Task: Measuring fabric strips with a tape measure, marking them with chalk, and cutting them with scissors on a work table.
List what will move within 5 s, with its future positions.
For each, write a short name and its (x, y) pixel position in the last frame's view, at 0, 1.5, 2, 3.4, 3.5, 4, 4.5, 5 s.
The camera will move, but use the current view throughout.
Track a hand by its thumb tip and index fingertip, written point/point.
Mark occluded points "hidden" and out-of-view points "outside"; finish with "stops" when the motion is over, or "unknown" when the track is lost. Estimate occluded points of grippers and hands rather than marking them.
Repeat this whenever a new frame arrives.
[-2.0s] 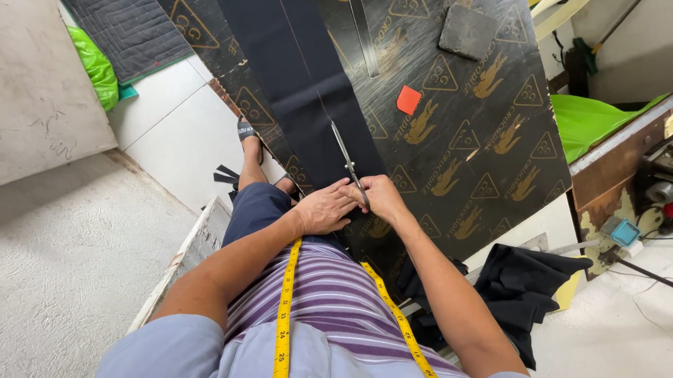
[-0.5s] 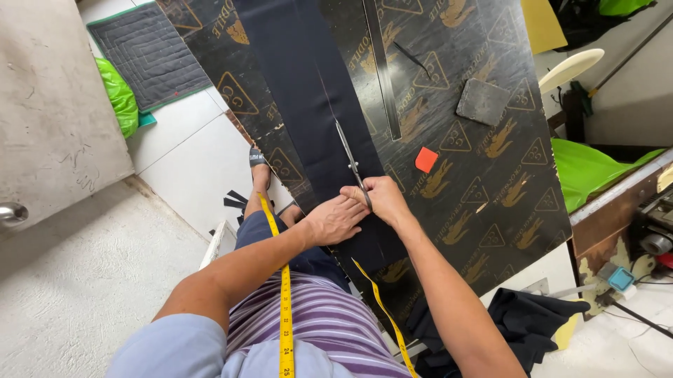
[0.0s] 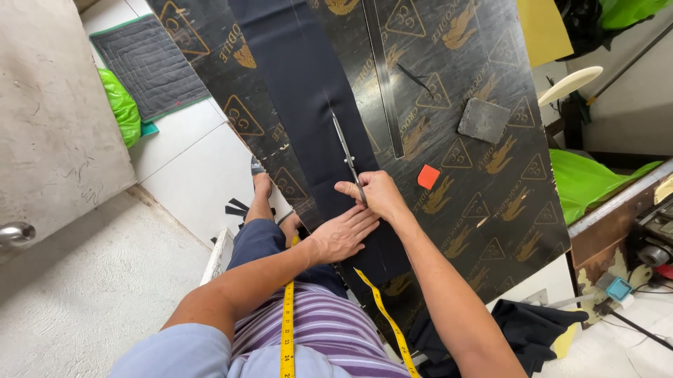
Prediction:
metal tailor's scissors: (349, 160) (325, 86) (315, 58) (424, 315) (427, 321) (457, 365) (447, 335) (386, 336)
long navy fabric strip: (316, 126) (308, 116) (308, 124) (339, 175) (339, 175) (377, 248) (334, 180) (433, 245)
narrow navy fabric offcut strip: hidden (383, 205) (383, 205) (397, 225) (412, 238) outside outside outside
left hand: (364, 247)/(379, 222) (352, 205)/(368, 181) (351, 209)/(367, 184) (390, 197)/(394, 195) (413, 219)/(416, 217) (413, 337)/(432, 337) (372, 225)/(391, 207) (385, 248)/(408, 244)
right hand: (337, 185)/(355, 198) (309, 113)/(332, 129) (297, 82)/(322, 101) (398, 315)/(395, 326) (403, 324)/(402, 327) outside (405, 322)/(421, 327) (353, 319)/(346, 317)

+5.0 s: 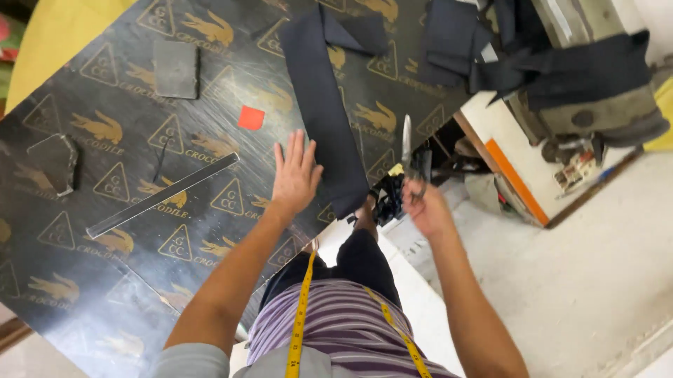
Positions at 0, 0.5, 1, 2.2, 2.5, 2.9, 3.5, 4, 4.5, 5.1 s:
metal tailor's scissors: (407, 163) (371, 231) (372, 235) (366, 207) (369, 204) (375, 201) (359, 202) (369, 199) (359, 197) (368, 195)
long navy fabric strip: (319, 100) (320, 84) (324, 97) (326, 105) (326, 112) (332, 112) (327, 121) (334, 125) (337, 123) (347, 127)
left hand: (323, 163)/(316, 138) (344, 175)/(340, 156) (347, 178)/(339, 181) (345, 194)/(340, 165) (347, 207)/(344, 179) (346, 173)/(340, 145) (347, 203)/(343, 176) (348, 188)/(343, 159) (347, 205)/(345, 180) (355, 176)/(350, 149)
right hand: (406, 181)/(405, 187) (364, 254)/(368, 266) (372, 253)/(361, 259) (363, 220)/(361, 234) (379, 213)/(355, 226) (381, 213)/(361, 228) (361, 210)/(351, 226) (377, 207)/(354, 223) (360, 211)/(355, 226) (368, 205)/(362, 220)

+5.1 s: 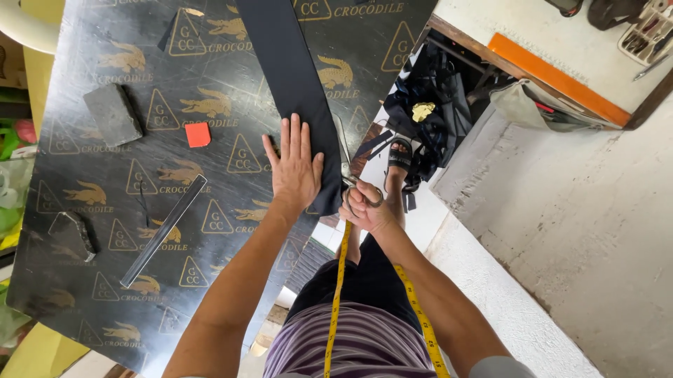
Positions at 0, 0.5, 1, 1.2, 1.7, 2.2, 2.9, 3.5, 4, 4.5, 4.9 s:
metal tailor's scissors: (346, 170) (346, 170) (348, 167) (346, 165) (348, 160) (344, 156) (345, 86) (335, 39) stops
long navy fabric strip: (299, 100) (297, 107) (295, 103) (298, 113) (309, 119) (309, 131) (310, 148) (172, 182) (140, 287) (222, 221) (241, 164)
left hand: (322, 155)/(306, 124) (318, 155)/(305, 129) (324, 153)/(306, 124) (328, 169)/(312, 140) (322, 147)/(306, 115) (331, 179)/(319, 148) (317, 180)/(309, 155) (89, 175)/(83, 184) (58, 355)/(50, 365) (204, 233)/(173, 235) (261, 181)/(252, 176)
right hand: (359, 179)/(357, 198) (358, 182)/(360, 200) (360, 174)/(360, 194) (371, 166)/(354, 192) (368, 166)/(351, 190) (364, 161)/(346, 186) (329, 114)/(345, 136) (286, 211)/(298, 196) (262, 184)/(272, 179) (220, 177)/(261, 166) (254, 144)/(279, 150)

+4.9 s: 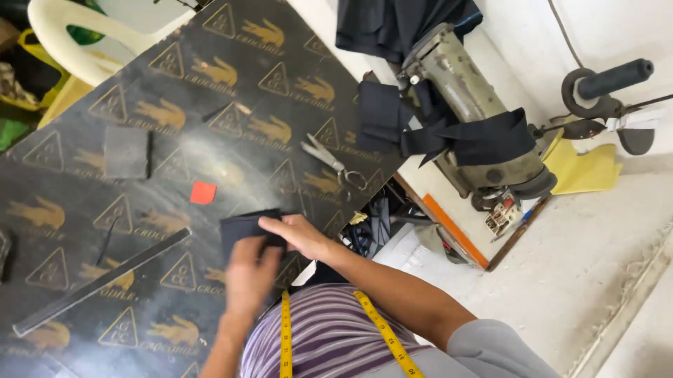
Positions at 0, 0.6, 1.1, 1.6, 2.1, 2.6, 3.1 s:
long navy fabric strip: (250, 231) (383, 109) (383, 99) (373, 101) (370, 87) (155, 254) (118, 294)
small stack of folded navy fabric pieces: (379, 116) (379, 116) (385, 116) (375, 111) (375, 100) (174, 258) (130, 298)
large folded dark fabric panel: (366, 26) (366, 26) outside (306, 16) (103, 297) (103, 318) (85, 278)
left hand: (264, 249)/(257, 243) (346, 48)/(329, 47) outside (293, 4)/(287, 18) (35, 313)/(57, 309) outside (114, 308)/(85, 310)
right hand: (270, 220)/(280, 228) (390, 139)/(393, 139) (394, 119)/(414, 111) (376, 118)/(396, 115) (380, 107)/(392, 94) (174, 269)/(179, 237) (208, 238)/(204, 212)

